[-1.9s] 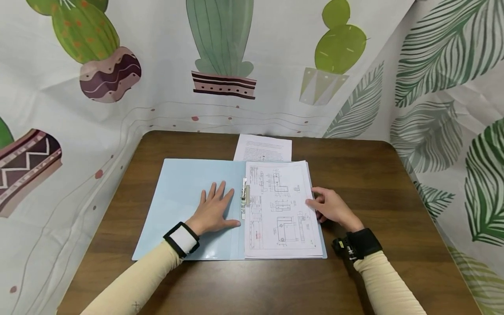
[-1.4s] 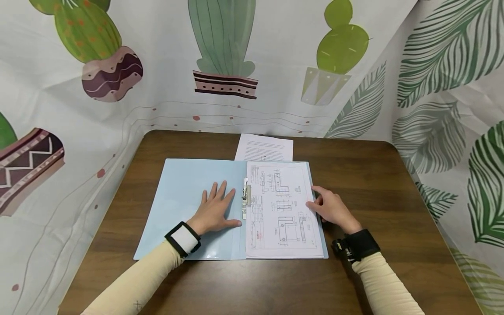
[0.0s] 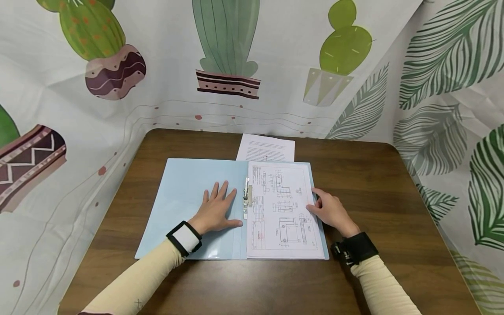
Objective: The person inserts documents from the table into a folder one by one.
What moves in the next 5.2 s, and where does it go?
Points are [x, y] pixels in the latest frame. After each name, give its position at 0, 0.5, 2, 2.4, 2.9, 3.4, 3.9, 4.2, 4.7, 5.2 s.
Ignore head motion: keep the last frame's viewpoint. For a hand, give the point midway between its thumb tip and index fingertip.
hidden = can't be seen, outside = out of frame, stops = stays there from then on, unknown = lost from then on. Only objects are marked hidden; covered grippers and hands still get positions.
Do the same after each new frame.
right hand: [306, 197] [307, 198] [295, 144] [287, 146] [284, 148] [282, 149] [281, 149] [281, 147] [287, 143] [288, 146]

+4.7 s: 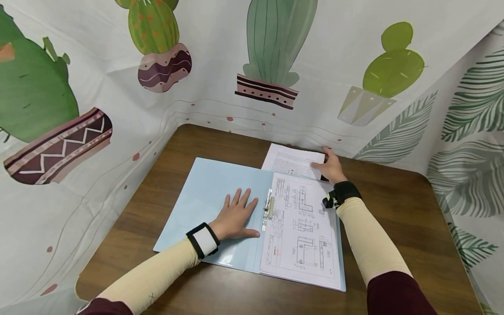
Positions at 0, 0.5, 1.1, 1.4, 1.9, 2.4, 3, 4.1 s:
white sheet with printed text: [293, 163] [293, 163] [294, 162] [294, 162] [294, 157] [297, 154] [311, 146] [378, 143]
right hand: [314, 155] [315, 159] [312, 162] [312, 162] [312, 154] [315, 146] [334, 129] [415, 130]

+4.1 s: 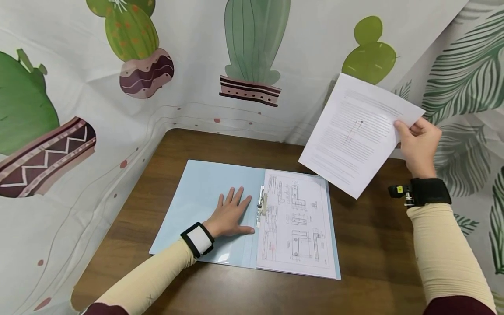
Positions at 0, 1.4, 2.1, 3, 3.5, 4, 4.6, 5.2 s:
white sheet with printed text: [358, 134] [311, 218] [299, 222] stops
right hand: [392, 119] [327, 188] [316, 190] [314, 190] [314, 190] [314, 190] [321, 188] [307, 210]

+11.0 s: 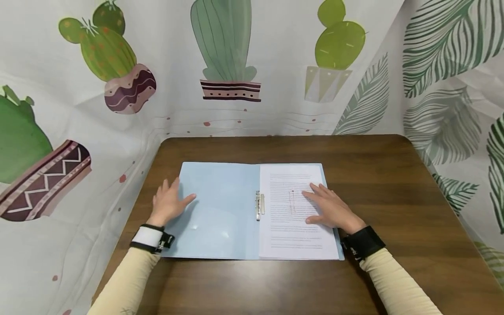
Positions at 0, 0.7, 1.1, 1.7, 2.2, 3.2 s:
light blue folder: [251, 211] [251, 211] [253, 211] [290, 207] stops
left hand: [184, 186] [169, 187] [205, 164] [284, 174] [295, 195] [287, 193]

